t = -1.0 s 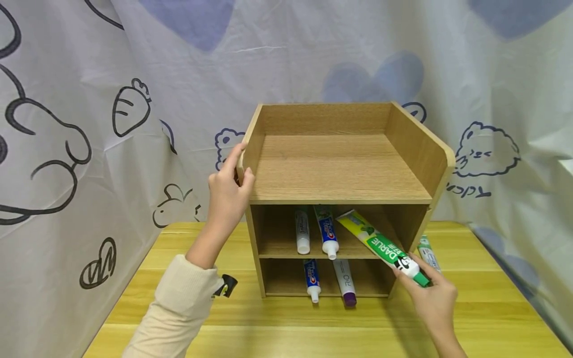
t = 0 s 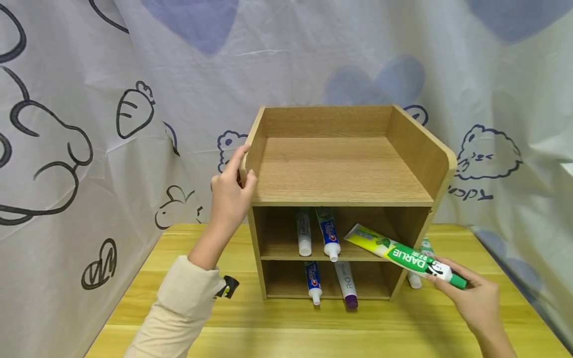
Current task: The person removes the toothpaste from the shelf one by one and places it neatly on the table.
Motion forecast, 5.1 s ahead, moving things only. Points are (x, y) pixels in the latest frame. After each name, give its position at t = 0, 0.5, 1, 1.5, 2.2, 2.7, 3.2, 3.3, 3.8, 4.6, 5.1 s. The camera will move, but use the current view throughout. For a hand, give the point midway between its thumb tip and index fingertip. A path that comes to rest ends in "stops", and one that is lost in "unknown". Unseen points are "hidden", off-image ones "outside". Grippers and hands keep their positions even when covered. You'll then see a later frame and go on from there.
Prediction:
green and yellow Darlie toothpaste tube: (404, 256) (419, 263) (436, 266) (460, 275) hidden hidden hidden (512, 255) (505, 255) (493, 254) (481, 263)
right hand: (423, 261) (443, 264) (462, 264) (485, 272) unknown

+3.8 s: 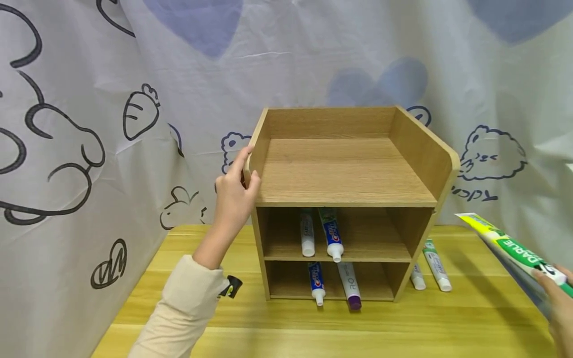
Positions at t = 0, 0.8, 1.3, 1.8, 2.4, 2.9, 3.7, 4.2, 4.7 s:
green and yellow Darlie toothpaste tube: (510, 256) (498, 255) (487, 265) (478, 269) (471, 265) (466, 264) stops
left hand: (254, 160) (254, 160) (253, 160) (254, 160) (254, 160) (253, 161) (253, 160) (251, 163) (250, 188)

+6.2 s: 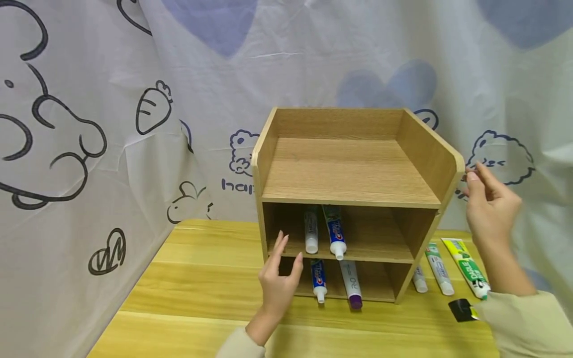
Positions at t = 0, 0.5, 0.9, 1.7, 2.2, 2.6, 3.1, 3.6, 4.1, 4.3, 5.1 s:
white and green toothpaste tube: (311, 228) (311, 228) (311, 228) (311, 227) (309, 229) (308, 234) (308, 235) (305, 240) (300, 246) (298, 247) (287, 255)
left hand: (292, 241) (308, 242) (312, 241) (313, 237) (309, 240) (306, 244) (302, 247) (292, 252) (285, 258) (282, 260) (265, 265)
right hand: (462, 168) (450, 160) (449, 155) (444, 157) stops

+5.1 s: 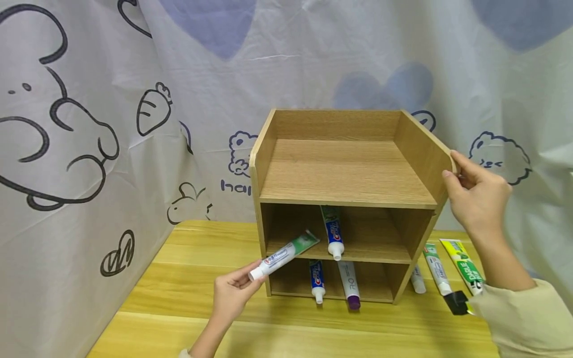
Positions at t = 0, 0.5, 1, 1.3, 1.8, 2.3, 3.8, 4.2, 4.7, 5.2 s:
white and green toothpaste tube: (284, 256) (271, 262) (256, 273) (245, 276) (222, 278) (222, 271) (244, 257) (248, 254) (251, 254) (256, 253)
left hand: (262, 266) (245, 269) (227, 275) (216, 278) (194, 282) (201, 275) (237, 259) (242, 257) (250, 256) (257, 261)

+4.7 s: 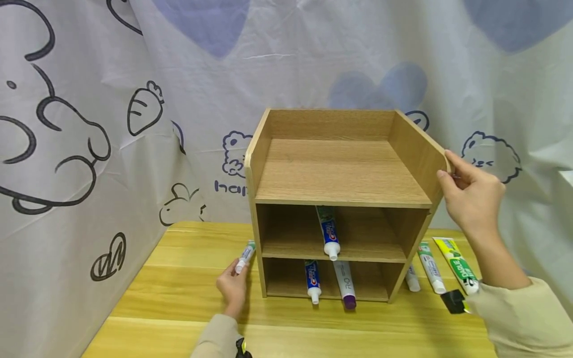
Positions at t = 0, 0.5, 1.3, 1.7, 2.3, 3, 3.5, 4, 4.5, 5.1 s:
left hand: (244, 258) (252, 263) (255, 269) (249, 266) (243, 266) (257, 272) (280, 273) (305, 262) (322, 251) (330, 250)

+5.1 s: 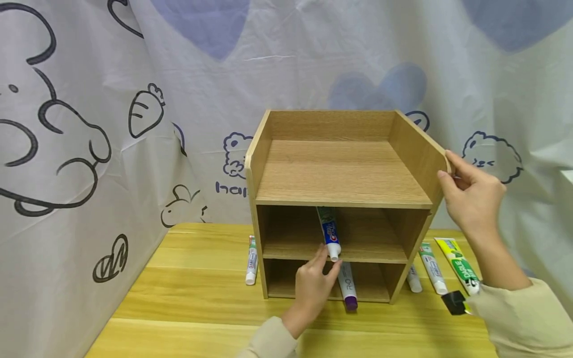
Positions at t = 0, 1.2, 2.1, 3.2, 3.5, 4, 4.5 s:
blue and green Crest toothpaste tube: (329, 231) (327, 237) (324, 239) (318, 246) (313, 250) (304, 254) (293, 258)
left hand: (331, 251) (320, 256) (314, 252) (299, 255) (293, 257) (280, 258) (267, 259)

